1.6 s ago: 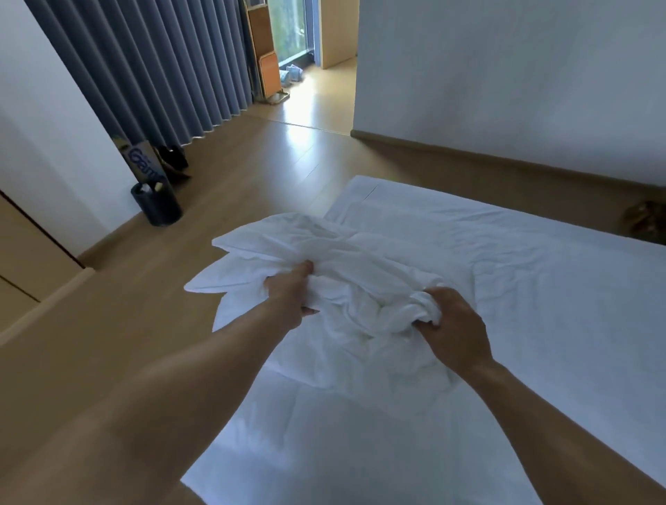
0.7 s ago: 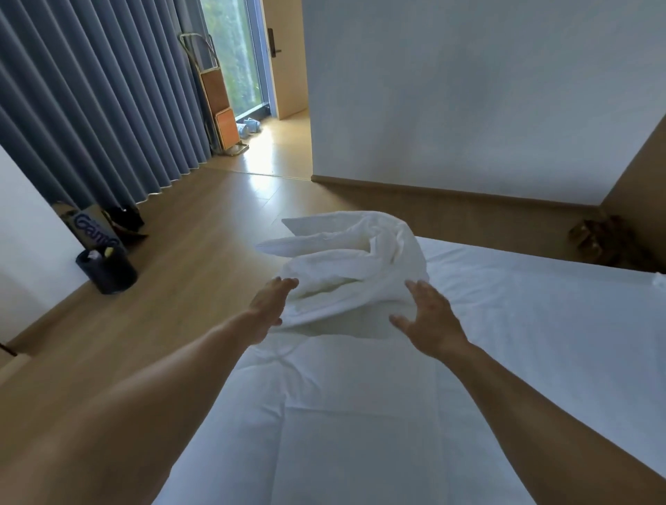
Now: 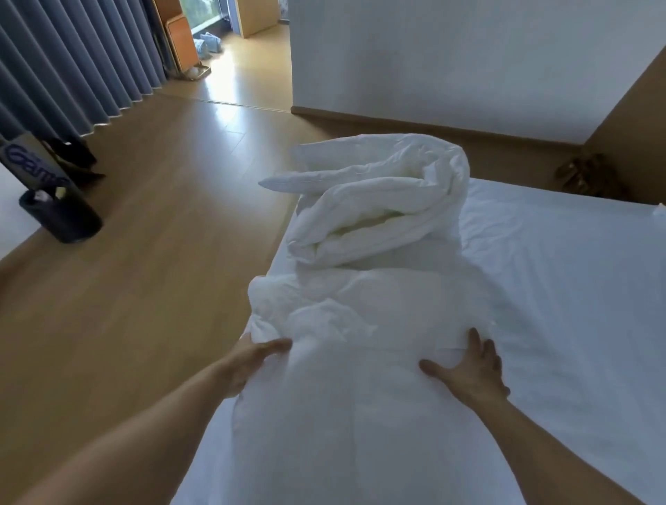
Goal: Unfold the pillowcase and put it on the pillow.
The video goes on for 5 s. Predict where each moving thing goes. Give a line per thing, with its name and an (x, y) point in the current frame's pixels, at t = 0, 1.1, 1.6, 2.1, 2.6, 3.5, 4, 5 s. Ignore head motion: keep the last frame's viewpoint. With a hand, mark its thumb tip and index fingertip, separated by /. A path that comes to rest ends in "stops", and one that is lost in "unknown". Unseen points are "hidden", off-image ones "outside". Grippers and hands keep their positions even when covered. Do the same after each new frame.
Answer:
white quilted duvet: (364, 312) (341, 473) outside outside outside outside outside (383, 249)
left hand: (296, 348)/(285, 334) outside outside outside outside (108, 191)/(128, 165) (240, 132)/(259, 112) (370, 181)/(408, 140)
right hand: (420, 363)/(477, 330) outside outside outside outside (159, 241)/(215, 217) (262, 164)/(305, 157) (375, 218)/(407, 268)

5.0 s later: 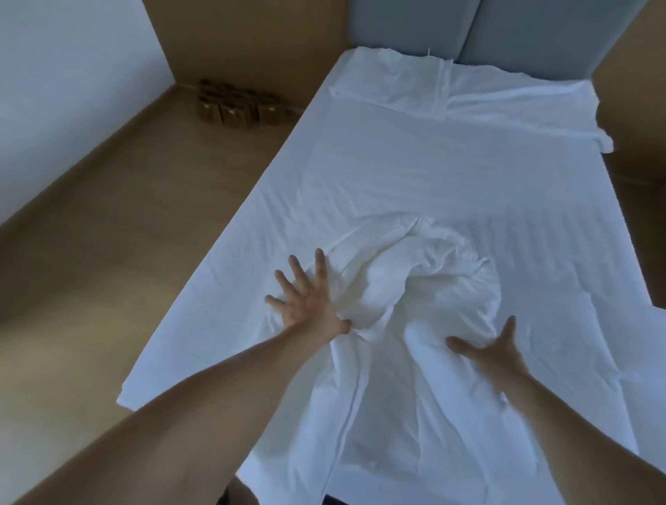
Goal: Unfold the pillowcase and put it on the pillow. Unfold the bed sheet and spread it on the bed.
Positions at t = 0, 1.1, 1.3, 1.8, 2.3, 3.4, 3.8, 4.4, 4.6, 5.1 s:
white quilted duvet: (416, 333) (321, 322) (321, 322) (321, 322) (326, 316) (223, 182) (182, 208) (216, 252) (244, 277) (171, 219)
left hand: (350, 327)/(313, 250) (184, 203)/(199, 193) (200, 222)/(216, 204) (246, 242)/(263, 225) (255, 255)/(288, 225) (209, 102)/(235, 106) (162, 158)/(184, 159) (154, 200)/(191, 203) (157, 208)/(193, 207) (141, 197)/(167, 213)
right hand: (444, 338)/(514, 317) (159, 314)/(195, 309) (171, 318)/(215, 325) (201, 349)/(219, 424) (202, 364)/(208, 379) (35, 219)/(29, 223) (32, 278)/(36, 301) (52, 323)/(62, 338) (70, 316)/(73, 345) (102, 226)/(109, 225)

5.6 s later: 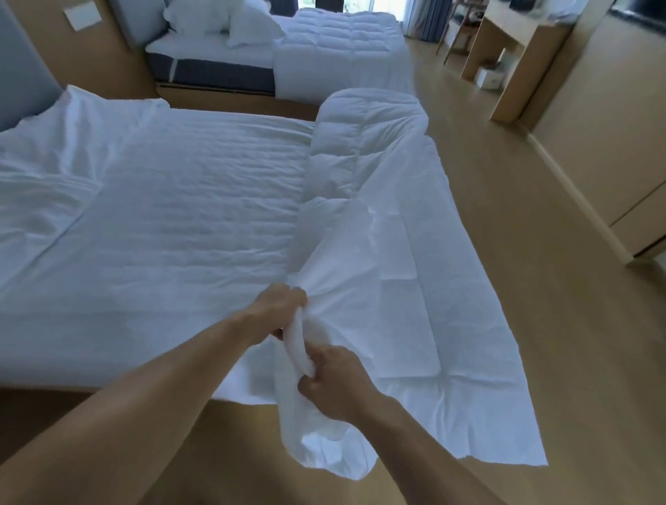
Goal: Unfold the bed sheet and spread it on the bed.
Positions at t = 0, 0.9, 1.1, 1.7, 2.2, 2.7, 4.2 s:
white quilted duvet: (385, 250) (324, 248) (346, 249) (373, 246) (371, 231) (290, 204) (31, 130)
left hand: (304, 300)/(302, 308) (208, 287)/(183, 250) (275, 280)/(273, 239) (335, 274)/(334, 244) (344, 269)/(340, 242) (201, 234)/(211, 213) outside
right hand: (306, 377)/(293, 358) (321, 347)/(346, 326) (371, 335)/(395, 319) (473, 330)/(506, 336) (448, 304)/(454, 309) (294, 214)/(291, 213) outside

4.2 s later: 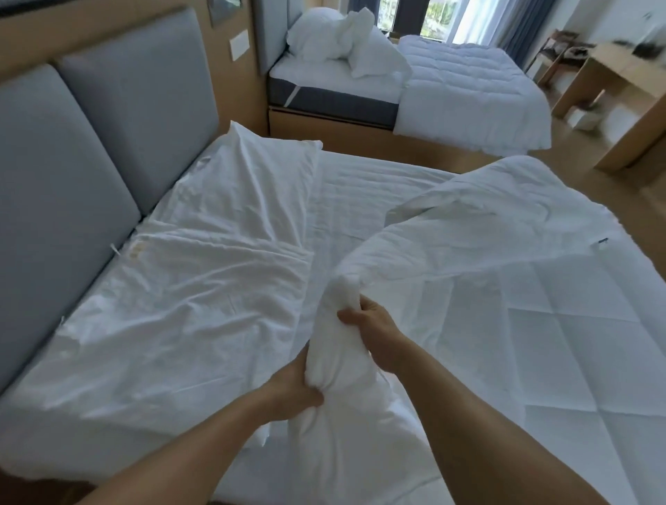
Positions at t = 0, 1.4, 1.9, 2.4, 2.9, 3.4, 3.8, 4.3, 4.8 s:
white quilted duvet: (479, 292) (561, 225) (561, 225) (561, 225) (561, 225) (561, 225) (561, 225) (561, 225) (566, 230)
left hand: (321, 400)/(321, 337) outside outside outside outside outside outside (652, 175)/(629, 176) (608, 234)/(590, 229)
right hand: (337, 318)/(332, 304) outside outside outside outside outside outside (662, 152)/(641, 148) (588, 202)/(571, 198)

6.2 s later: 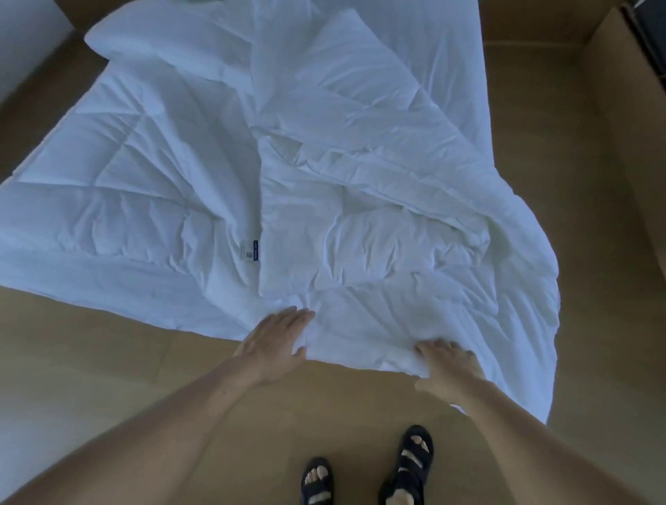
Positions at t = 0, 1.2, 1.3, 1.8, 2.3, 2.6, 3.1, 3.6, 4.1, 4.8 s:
white quilted duvet: (286, 193) (254, 157) (249, 158) (249, 185) (254, 187) (254, 187) (254, 187) (266, 196) (301, 190) (336, 174)
left hand: (306, 342)/(312, 306) (72, 235)/(88, 225) (54, 236)/(73, 233) outside/(12, 277) (66, 249)/(84, 207) (153, 231)/(167, 182) (317, 223)/(302, 193) (366, 150)/(342, 188) (474, 105)/(462, 105) (505, 147)/(460, 152)
right hand: (415, 375)/(415, 346) (205, 274)/(206, 255) (182, 262)/(187, 254) (114, 331)/(129, 315) (150, 275)/(172, 239) (254, 284)/(284, 231) (422, 252)/(440, 194) (452, 191)/(447, 154) (568, 131)/(546, 99) (627, 88)/(600, 62)

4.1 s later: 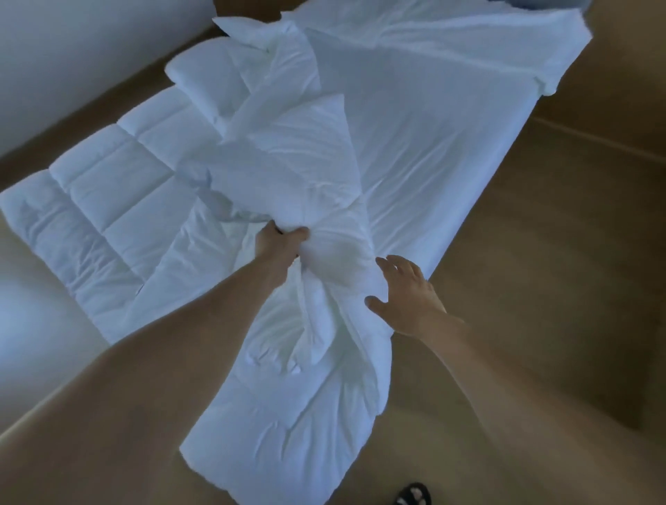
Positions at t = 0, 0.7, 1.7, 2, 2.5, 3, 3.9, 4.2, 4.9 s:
white quilted duvet: (239, 229) (268, 228) (267, 234) (273, 225) (300, 183) (320, 166) (341, 152) (334, 185) (334, 185)
left hand: (308, 234)/(301, 230) (354, 275)/(326, 261) (311, 213)/(287, 201) (456, 129)/(434, 88) (540, 66)/(528, 52) (454, 56)/(423, 66) (515, 41)/(496, 59) (508, 31)/(490, 47) (519, 62)/(497, 66)
right hand: (368, 294)/(381, 253) (459, 276)/(463, 237) (353, 193)/(351, 173) (464, 56)/(454, 62) (534, 3)/outside outside (549, 38)/(540, 45) (546, 35)/(535, 43) (542, 30)/(534, 28)

